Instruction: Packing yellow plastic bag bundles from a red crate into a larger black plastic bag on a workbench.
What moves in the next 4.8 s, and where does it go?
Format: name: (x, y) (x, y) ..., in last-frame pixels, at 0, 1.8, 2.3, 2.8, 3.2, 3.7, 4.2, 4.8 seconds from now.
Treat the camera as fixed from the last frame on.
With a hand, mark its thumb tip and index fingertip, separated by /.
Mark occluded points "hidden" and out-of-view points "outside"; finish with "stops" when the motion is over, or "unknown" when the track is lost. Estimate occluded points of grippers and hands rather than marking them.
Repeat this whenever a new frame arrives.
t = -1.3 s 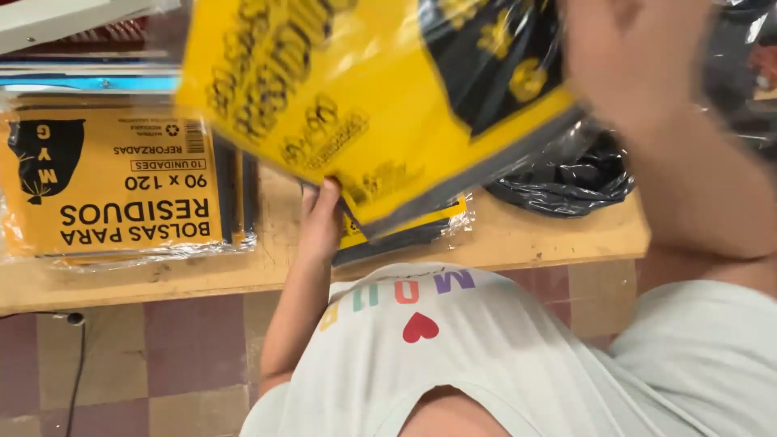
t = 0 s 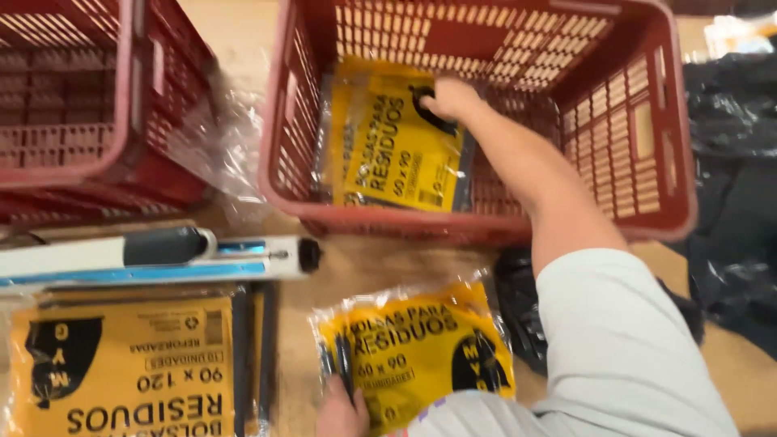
stack of yellow 60x90 bag packs: (419, 358) (435, 387) (435, 387) (435, 387) (435, 387) (421, 362) (410, 359) (405, 369)
bunch of yellow 60x90 bag packs: (407, 140) hidden (542, 148) (474, 46) (467, 155) hidden hidden hidden
left hand: (360, 390)/(341, 384) (426, 331)/(370, 276) (440, 260)/(388, 187) (422, 47)/(415, 32) (529, 194)/(494, 191) (339, 399)/(354, 391) (357, 380)/(315, 374) (365, 377)/(329, 366)

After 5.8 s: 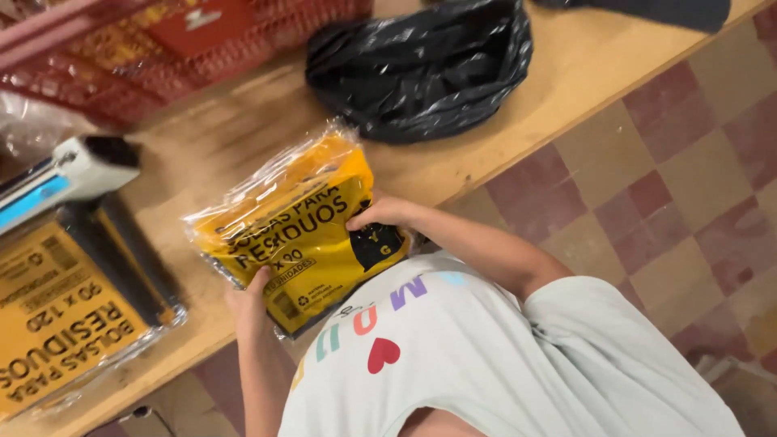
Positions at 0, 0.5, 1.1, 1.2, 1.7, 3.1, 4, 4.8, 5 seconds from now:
stack of yellow 60x90 bag packs: (303, 237) (439, 40) (437, 87) (434, 100) (433, 117) (445, 90) (364, 127) (348, 135) (344, 131)
large black plastic bag: (419, 70) (419, 70) (376, 142) (377, 152) (360, 179) (384, 143) (291, 157) (337, 150) (351, 127)
left hand: (281, 258)/(255, 253) (404, 38)/(376, 29) (432, 205)/(418, 208) (449, 200)/(430, 215) (302, 135)/(305, 142) (416, 88)/(359, 97) (417, 221)/(406, 212) (415, 210)/(410, 195) (411, 196)/(404, 197)
right hand: (340, 228)/(338, 200) (470, 48)/(472, 29) (469, 65)/(461, 44) (471, 78)/(462, 56) (466, 98)/(448, 76) (434, 87)/(433, 81) (373, 119)/(373, 105) (393, 99)/(383, 96) (340, 34)/(362, 35)

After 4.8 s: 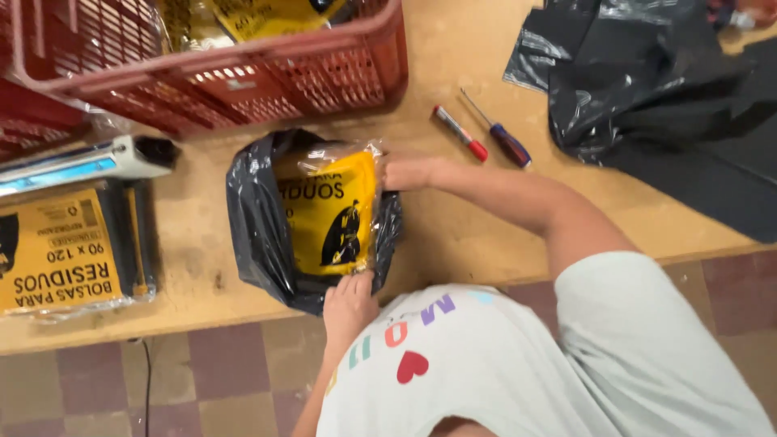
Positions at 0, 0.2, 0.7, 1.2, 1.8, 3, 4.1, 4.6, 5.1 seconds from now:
stack of yellow 60x90 bag packs: (325, 212) (309, 213) (285, 223) (323, 192) (321, 185) (281, 214) (320, 175) (291, 184) (313, 209)
large black plastic bag: (303, 225) (306, 217) (293, 230) (276, 242) (326, 188) (316, 197) (330, 168) (312, 163) (309, 171)
left hand: (370, 296)/(370, 280) (364, 284)/(357, 282) (335, 241)/(341, 218) (383, 168)/(383, 176) (386, 162)/(388, 142) (248, 213)/(233, 203) (244, 159)/(246, 170) (303, 232)/(298, 199) (306, 264)/(299, 190)
right hand: (381, 194)/(374, 188) (335, 136)/(354, 142) (256, 168)/(289, 165) (281, 161)/(319, 142) (307, 322)/(282, 284) (370, 166)/(380, 153) (320, 194)/(315, 163) (349, 219)/(339, 185) (377, 248)/(357, 172)

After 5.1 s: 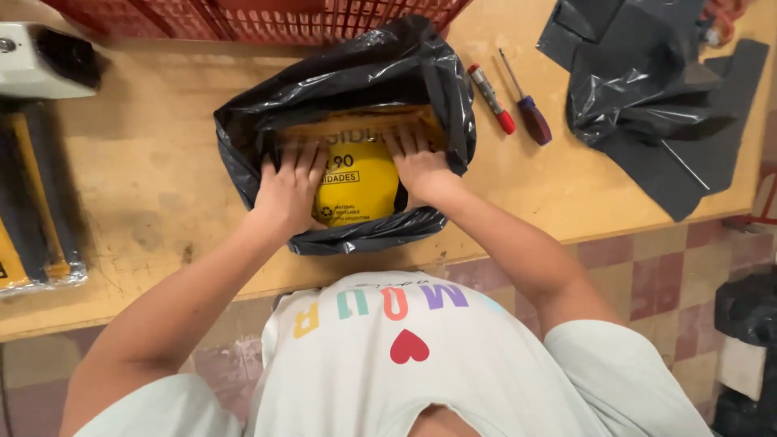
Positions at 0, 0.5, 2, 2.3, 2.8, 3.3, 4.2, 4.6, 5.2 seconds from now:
stack of yellow 60x90 bag packs: (356, 176) (354, 165) (363, 138) (363, 134) (358, 141) (356, 146) (350, 144) (349, 161) (346, 164)
left hand: (322, 235)/(323, 147) (319, 231)/(323, 147) (379, 126)/(368, 96) (380, 126)/(368, 98) (379, 140)/(366, 109) (390, 189)/(355, 138) (389, 190)/(354, 142) (345, 222)/(307, 163) (353, 135)/(342, 109)
right hand: (408, 220)/(387, 131) (402, 216)/(382, 129) (402, 207)/(383, 119) (401, 207)/(383, 118) (371, 119)/(366, 83) (337, 118)/(352, 69) (367, 191)/(357, 124) (368, 211)/(366, 129) (361, 204)/(359, 124)

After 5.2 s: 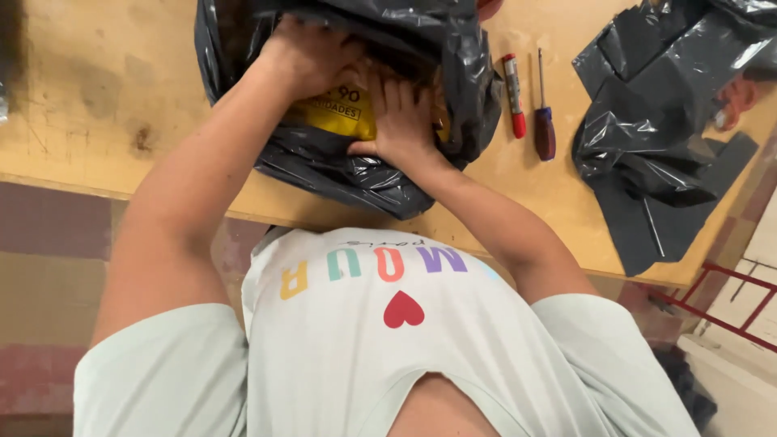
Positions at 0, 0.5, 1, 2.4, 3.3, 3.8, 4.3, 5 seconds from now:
stack of yellow 60x90 bag packs: (346, 103) (343, 103) (352, 82) (433, 164) stops
large black plastic bag: (352, 97) (352, 97) (352, 97) (368, 105) (498, 166) (447, 170) (426, 156) (426, 156)
left hand: (363, 77)/(361, 47) (353, 59)/(344, 42) (348, 143)/(329, 104) (345, 222)/(343, 182) (412, 204)/(383, 170) outside outside outside
right hand: (347, 155)/(374, 68) (345, 152)/(378, 69) (346, 144)/(378, 63) (381, 218)/(398, 194) (624, 228)/(624, 210) (524, 112)/(529, 77) outside outside

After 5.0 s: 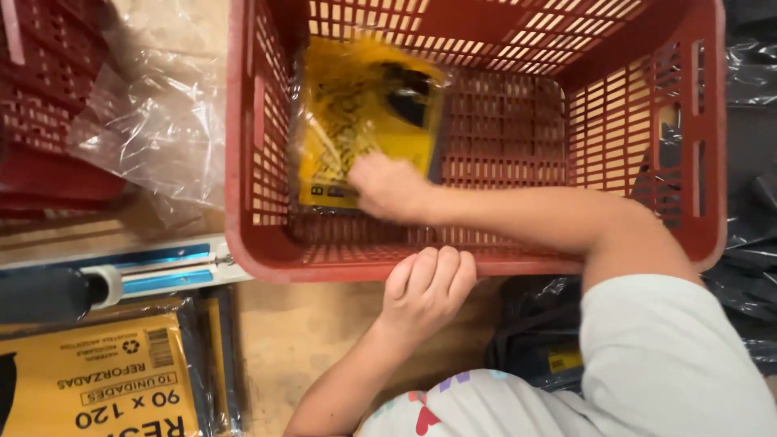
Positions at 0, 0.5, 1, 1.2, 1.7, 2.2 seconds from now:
bunch of yellow 60x90 bag packs: (368, 121) (354, 145) (351, 151) (368, 156) (365, 169) (367, 372)
red plastic crate: (474, 134) (469, 144) (474, 156) (476, 156) (489, 165) (513, 240)
left hand: (462, 266)/(461, 262) (464, 269)/(464, 264) (469, 279)/(470, 272) (470, 279)/(471, 271) (482, 286)/(469, 270) (482, 319)/(474, 296)
right hand: (364, 200)/(361, 180) (402, 110)/(430, 118) (379, 146)/(391, 133) (402, 145)/(425, 125) (370, 183)/(358, 132) outside

